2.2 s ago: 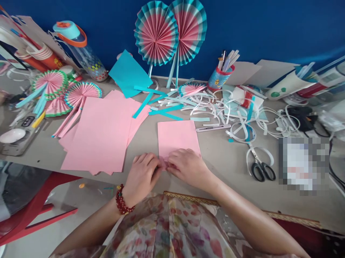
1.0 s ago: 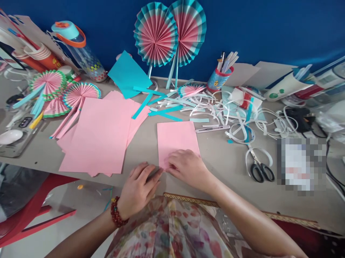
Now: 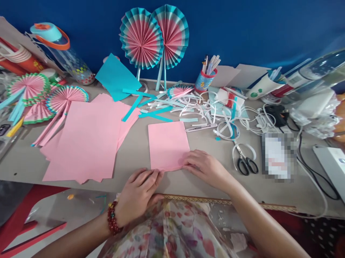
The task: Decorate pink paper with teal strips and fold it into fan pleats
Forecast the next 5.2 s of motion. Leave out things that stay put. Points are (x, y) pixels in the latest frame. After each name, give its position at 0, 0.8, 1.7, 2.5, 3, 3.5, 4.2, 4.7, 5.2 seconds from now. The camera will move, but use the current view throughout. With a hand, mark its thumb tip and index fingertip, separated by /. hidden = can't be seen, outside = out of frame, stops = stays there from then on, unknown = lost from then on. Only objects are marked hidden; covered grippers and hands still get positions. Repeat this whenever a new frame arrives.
left hand: (161, 191)/(164, 173) (160, 190)/(164, 171) (161, 190)/(164, 170) (162, 190)/(164, 170) (160, 191)/(164, 172) (160, 191)/(164, 173) (184, 209)/(188, 175) (183, 209)/(189, 175) (184, 212)/(188, 175)
right hand: (184, 166)/(183, 168) (189, 163)/(192, 167) (188, 166)/(192, 168) (188, 165)/(195, 166) (187, 166)/(195, 166) (188, 167)/(195, 167) (190, 166)/(195, 166) (197, 163)/(198, 166) (192, 164)/(196, 164)

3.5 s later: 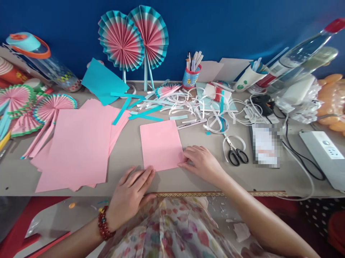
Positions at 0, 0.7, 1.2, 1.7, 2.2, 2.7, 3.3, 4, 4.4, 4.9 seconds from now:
pink paper sheet with teal strips: (162, 145) (161, 145) (162, 146) (162, 146) (161, 146) (162, 146) (161, 145) (161, 147) (159, 149) (181, 165)
left hand: (154, 191)/(157, 172) (178, 205)/(180, 172) (178, 206)/(181, 172) (179, 208)/(180, 172) (179, 208)/(180, 173) (160, 208)/(160, 172) (154, 208)/(154, 174) (167, 206)/(171, 170) (130, 176)/(136, 167) (149, 176)/(159, 168)
right hand: (179, 164)/(186, 163) (181, 163)/(187, 163) (188, 160)/(189, 162) (184, 161)/(188, 161) (185, 181)/(180, 163) (185, 185)/(181, 163) (185, 185)/(181, 163) (185, 178)/(180, 160) (167, 171)/(167, 173) (169, 181)/(165, 181)

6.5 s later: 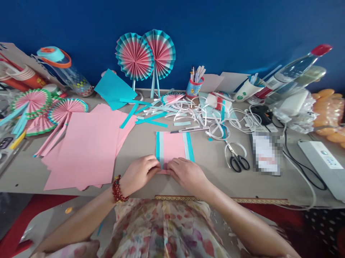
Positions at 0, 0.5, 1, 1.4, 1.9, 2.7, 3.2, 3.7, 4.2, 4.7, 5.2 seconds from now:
right hand: (167, 171)/(171, 171) (167, 169)/(169, 169) (167, 169)/(170, 171) (166, 171)/(169, 171) (165, 171)/(169, 171) (177, 171)/(179, 173) (183, 171)/(186, 172) (188, 167)/(194, 168) (194, 168)/(198, 169) (193, 168)/(197, 166) (193, 169)/(197, 166)

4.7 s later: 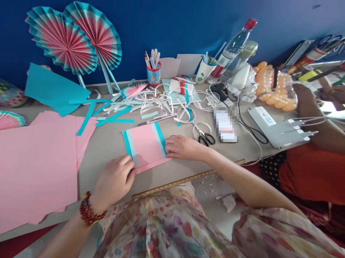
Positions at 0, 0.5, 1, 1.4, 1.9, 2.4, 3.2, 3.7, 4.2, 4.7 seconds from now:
left hand: (134, 167)/(132, 174) (134, 167)/(132, 173) (134, 167)/(132, 174) (134, 168)/(132, 174) (132, 167)/(130, 176) (132, 168)/(129, 178) (132, 170)/(131, 176) (130, 171)/(133, 169) (126, 185)/(137, 179) (143, 190)/(147, 170)

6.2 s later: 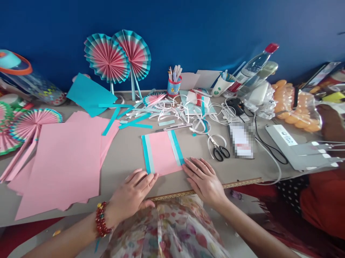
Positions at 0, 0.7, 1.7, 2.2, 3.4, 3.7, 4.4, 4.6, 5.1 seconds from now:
pink paper sheet with teal strips: (162, 153) (162, 151) (154, 141) (152, 139) (150, 142) (152, 143) stops
left hand: (156, 203)/(159, 175) (147, 200)/(150, 175) (134, 174)/(141, 161) (121, 163)/(123, 161) (157, 160)/(158, 162) (141, 162)/(147, 161) (138, 164)/(140, 165) stops
right hand: (191, 178)/(182, 167) (186, 177)/(179, 164) (175, 169)/(170, 155) (154, 158)/(151, 157) (165, 161)/(159, 159) (165, 160)/(163, 161) (164, 162)/(164, 162) (161, 163)/(161, 162) (150, 163)/(152, 161)

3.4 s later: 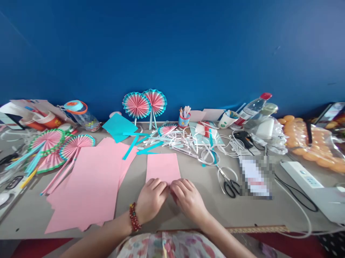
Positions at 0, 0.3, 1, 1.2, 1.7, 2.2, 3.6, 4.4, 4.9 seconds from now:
left hand: (169, 190)/(170, 192) (154, 190)/(159, 189) (152, 191)/(153, 193) (152, 189)/(154, 189) (152, 189)/(152, 190) (152, 183)/(152, 185) (152, 188)/(153, 187) (150, 185)/(150, 188) (151, 185)/(150, 187)
right hand: (176, 192)/(170, 189) (176, 191)/(174, 191) (175, 192)/(175, 192) (172, 193)/(172, 192) (161, 191)/(164, 190) (161, 185)/(164, 185) stops

